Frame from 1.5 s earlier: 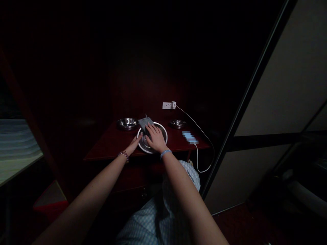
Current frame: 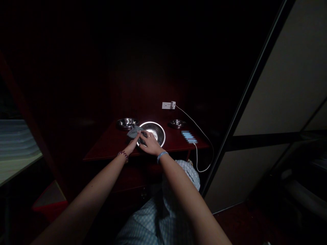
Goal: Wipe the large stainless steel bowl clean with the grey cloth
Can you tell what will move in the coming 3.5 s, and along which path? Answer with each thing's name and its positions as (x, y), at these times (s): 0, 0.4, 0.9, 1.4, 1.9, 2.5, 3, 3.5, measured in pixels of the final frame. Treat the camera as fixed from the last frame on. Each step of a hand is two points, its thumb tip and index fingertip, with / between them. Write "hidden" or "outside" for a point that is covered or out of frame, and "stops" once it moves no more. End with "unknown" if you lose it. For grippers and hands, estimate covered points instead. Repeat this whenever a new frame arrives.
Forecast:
grey cloth: (135, 133) (135, 135) (139, 138) (142, 141) stops
right hand: (140, 144)/(137, 133) (139, 147)/(137, 134) (139, 147)/(137, 139) (141, 147)/(144, 143) (142, 142)/(144, 143) (139, 142)/(142, 143) (139, 148)/(140, 139) (143, 150)/(141, 140)

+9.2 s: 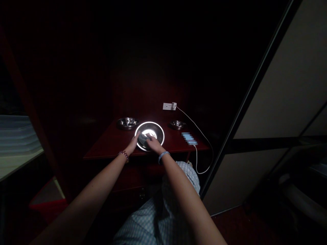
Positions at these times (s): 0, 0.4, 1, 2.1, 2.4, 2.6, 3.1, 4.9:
right hand: (147, 139)/(144, 134) (146, 139)/(141, 138) (148, 139)/(148, 136) (152, 143)/(151, 139) (155, 141)/(154, 136) (152, 144)/(149, 137) (150, 142)/(147, 138) (146, 144)/(146, 137)

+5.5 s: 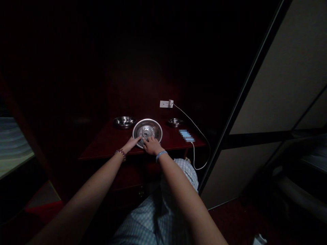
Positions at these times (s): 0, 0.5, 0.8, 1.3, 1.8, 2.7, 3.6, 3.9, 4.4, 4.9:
right hand: (142, 145)/(143, 138) (155, 133)/(154, 131) (152, 139)/(154, 138) (156, 139)/(163, 139) (157, 143)/(159, 142) (152, 144)/(154, 144) (153, 151)/(151, 141) (154, 149)/(149, 144) (151, 153)/(150, 150) (147, 146)/(151, 148)

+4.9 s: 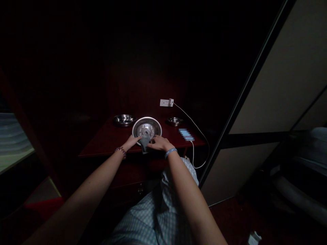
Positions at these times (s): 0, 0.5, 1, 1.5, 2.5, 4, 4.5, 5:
grey cloth: (145, 143) (142, 141) (141, 142) (140, 142) (153, 133) (142, 139) (142, 138) (147, 139)
left hand: (145, 136)/(142, 130) (144, 132)/(143, 130) (141, 129)/(142, 130) (138, 128)/(141, 130) (141, 132)/(140, 130) stops
right hand: (147, 145)/(150, 146) (139, 146)/(141, 137) (135, 153)/(140, 138) (134, 148)/(138, 136) (151, 140)/(153, 134) (138, 153)/(138, 138) (139, 154)/(138, 139) unknown

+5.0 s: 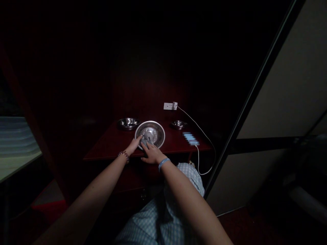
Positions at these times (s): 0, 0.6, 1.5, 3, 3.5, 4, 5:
grey cloth: (150, 143) (155, 145) (147, 131) (153, 138) (150, 144) (146, 146) (144, 148)

